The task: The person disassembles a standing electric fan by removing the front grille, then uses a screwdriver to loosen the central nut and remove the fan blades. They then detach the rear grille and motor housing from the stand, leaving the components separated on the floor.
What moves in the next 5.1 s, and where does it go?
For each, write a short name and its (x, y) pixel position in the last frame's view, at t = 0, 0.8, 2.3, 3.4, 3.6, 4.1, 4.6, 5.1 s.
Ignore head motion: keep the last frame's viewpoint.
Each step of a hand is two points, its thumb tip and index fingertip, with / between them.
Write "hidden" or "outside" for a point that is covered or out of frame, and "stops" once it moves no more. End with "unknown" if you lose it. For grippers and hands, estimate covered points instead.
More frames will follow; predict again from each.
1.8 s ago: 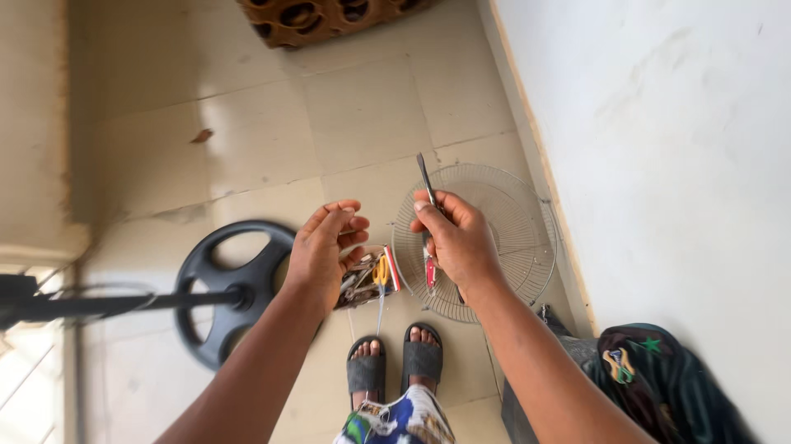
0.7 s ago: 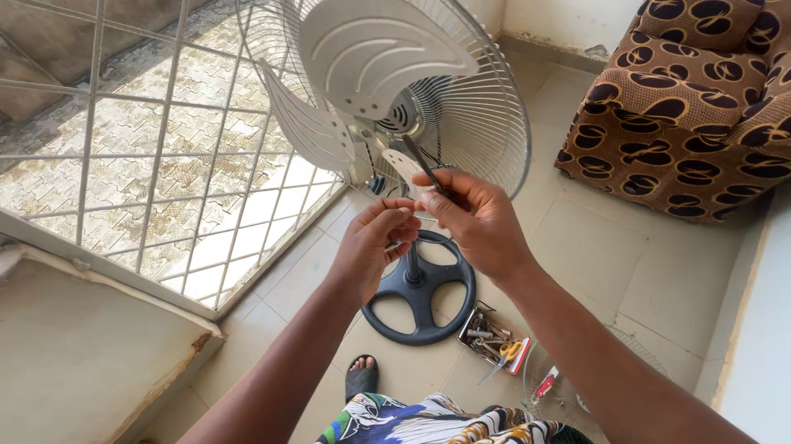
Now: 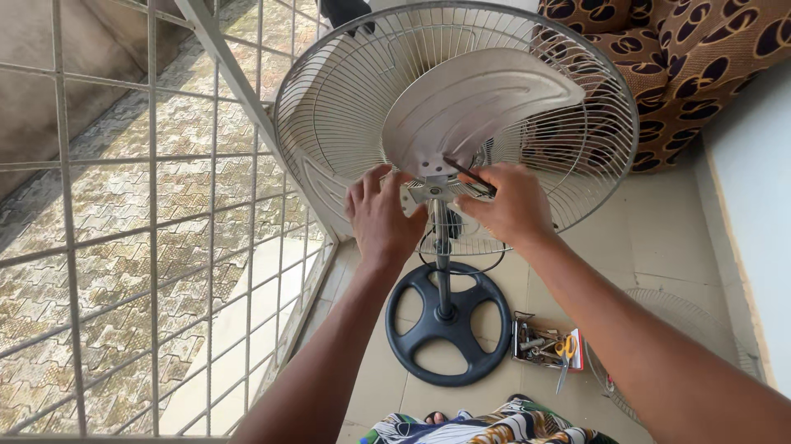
thin dark metal screwdriver: (484, 185) (479, 194) (560, 158) (707, 285) (777, 315) outside (674, 399) (619, 368)
silver three-blade fan propeller: (435, 187) (467, 181) (440, 203) (550, 263) (732, 307) outside outside (671, 259)
left hand: (423, 200)/(405, 174) (450, 199)/(442, 189) (424, 225)/(420, 232) (501, 279)/(500, 265) (548, 296)/(545, 280) (647, 323)/(630, 308) (626, 324)/(618, 323) (592, 282)/(589, 286)
right hand: (456, 197)/(464, 173) (458, 204)/(467, 195) (516, 169)/(541, 140) (664, 279)/(673, 272) (731, 308)/(732, 302) (776, 360)/(778, 364) (671, 371)/(679, 379) (622, 352)/(625, 355)

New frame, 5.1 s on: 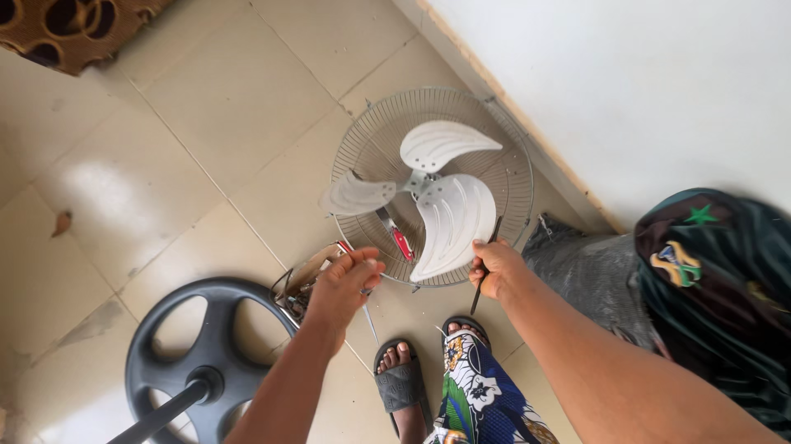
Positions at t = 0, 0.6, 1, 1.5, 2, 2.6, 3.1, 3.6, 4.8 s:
thin dark metal screwdriver: (486, 265) (482, 264) (425, 263) outside outside outside hidden hidden hidden
silver three-blade fan propeller: (423, 187) outside stops
left hand: (371, 262)/(377, 254) (364, 267)/(370, 263) (327, 298)/(335, 278) outside unknown
right hand: (475, 242)/(481, 242) (478, 254)/(487, 244) (405, 245)/(400, 225) outside outside unknown

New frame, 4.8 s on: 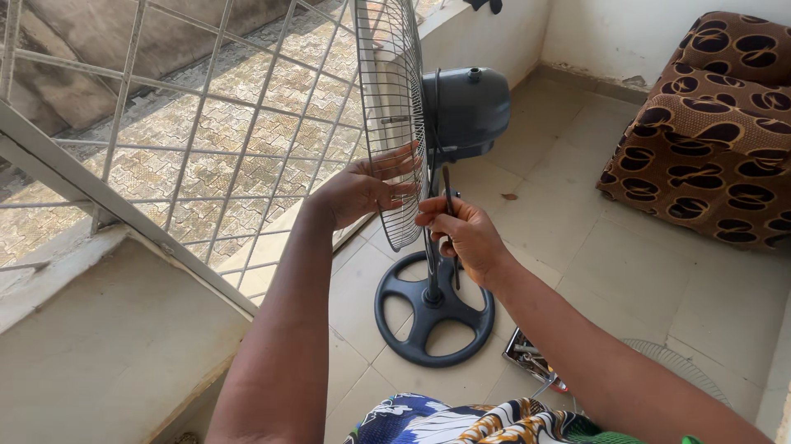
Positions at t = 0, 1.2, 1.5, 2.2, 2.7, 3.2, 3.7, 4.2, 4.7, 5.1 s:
thin dark metal screwdriver: (451, 224) (486, 217) (476, 136) (451, 99) (481, 78) (528, 106) (455, 204) (478, 162) (534, 97) (562, 127)
fan motor housing with rear wire grille: (433, 117) (436, 134) (424, 153) (403, 175) (408, 156) (416, 137) (422, 137) (411, 137) (421, 136) (419, 142)
black power cord with plug: (438, 130) (438, 130) (438, 130) (438, 130) (438, 130) (438, 130) (437, 180) (472, 175) (512, 129) (544, 138)
left hand: (389, 201)/(413, 147) (375, 161)/(416, 166) (395, 163)/(400, 150) (390, 141)/(395, 131) (380, 121)/(398, 130) (386, 117)/(406, 128) (427, 142)/(411, 116) (407, 128)/(399, 113) (410, 157)/(394, 110) (411, 155)/(396, 113)
right hand: (432, 220)/(423, 210) (468, 188)/(467, 177) (458, 149)/(456, 138) (425, 119)/(418, 112) (456, 98)/(450, 91) (506, 101)/(515, 92) (431, 211)/(433, 202) (464, 161)/(457, 168) (528, 62)/(511, 75) (569, 92)/(555, 98)

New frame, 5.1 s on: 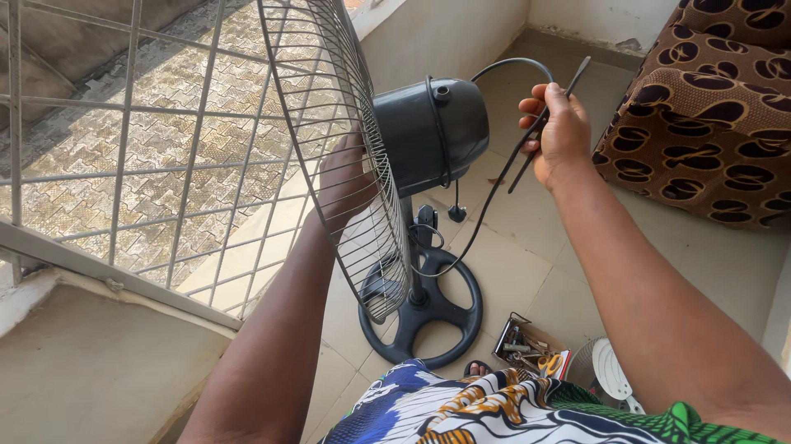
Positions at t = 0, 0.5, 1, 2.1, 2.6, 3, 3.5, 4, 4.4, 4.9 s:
thin dark metal screwdriver: (548, 126) (557, 223) (497, 113) (468, 45) (545, 143) (533, 223) (494, 257) (501, 179) (478, 162) (468, 173)
fan motor housing with rear wire grille: (393, 142) (393, 140) (387, 150) (389, 148) (388, 139) (393, 137) (392, 137) (388, 143) (370, 150) (378, 142)
black power cord with plug: (525, 142) (550, 210) (486, 172) (462, 63) (523, 182) (533, 251) (469, 302) stops
left hand: (382, 159)/(363, 114) (377, 166)/(357, 113) (371, 176)/(350, 127) (376, 169)/(357, 130) (376, 166)/(352, 119) (386, 159)/(356, 108) (379, 164)/(356, 119) (350, 161)/(348, 134) (322, 168)/(337, 175) (357, 144)/(377, 149)
right hand: (555, 86)/(539, 93) (556, 186)/(554, 190) (474, 89)/(466, 87) (453, 53)/(453, 55) (504, 159)/(512, 166) (512, 209)/(506, 197) (486, 238)/(476, 233) (498, 129)/(487, 143) (466, 116)/(456, 140) (482, 96)/(446, 129)

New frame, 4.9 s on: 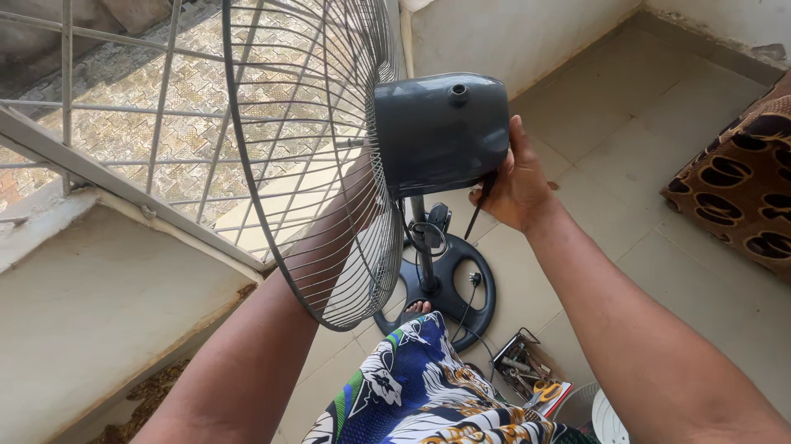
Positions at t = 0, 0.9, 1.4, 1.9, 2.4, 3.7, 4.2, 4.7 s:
thin dark metal screwdriver: (484, 194) (448, 247) (450, 242) (489, 204) (476, 211) (472, 219) (449, 281) (463, 327)
fan motor housing with rear wire grille: (395, 138) (387, 132) (388, 130) (396, 141) (399, 157) (367, 166) (379, 211) (380, 281)
left hand: (372, 135)/(398, 143) (358, 134)/(386, 127) (358, 134)/(383, 133) (345, 143)/(380, 143) (368, 140)/(400, 138) (343, 189)/(366, 185) (345, 193)/(372, 196) (346, 234)/(374, 232)
right hand: (519, 111)/(472, 139) (430, 236)/(423, 221) (446, 225)/(439, 216) (490, 154)/(477, 172) (505, 119)/(465, 145) (494, 118)/(459, 153) (485, 206)/(447, 226) (467, 282)/(466, 273)

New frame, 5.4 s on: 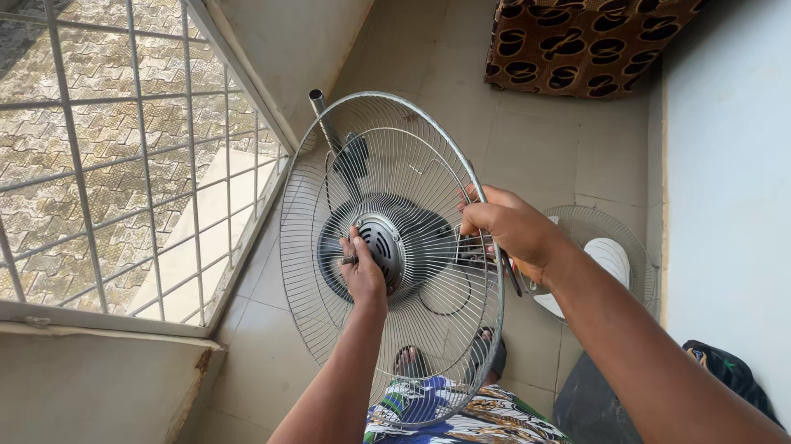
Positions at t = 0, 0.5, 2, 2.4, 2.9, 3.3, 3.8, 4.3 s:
thin dark metal screwdriver: (504, 253) (431, 200) (399, 215) (403, 217) (395, 216) (399, 233) (400, 230) (387, 197)
fan motor housing with rear wire grille: (389, 250) (402, 260) (373, 250) (368, 253) (373, 252) (365, 235) stops
left hand: (357, 243)/(356, 231) (377, 262)/(381, 270) (403, 302)/(407, 307) (405, 309)/(384, 302) (411, 296)/(408, 306) (373, 237)/(373, 240) (347, 243)/(338, 250) (335, 221)/(333, 219)
right hand: (467, 222)/(460, 208) (425, 252)/(422, 208) (373, 208)/(379, 191) (374, 212)/(379, 199) (371, 212)/(375, 201) (369, 219)/(374, 210) (369, 212)/(373, 204) (372, 164)/(374, 171)

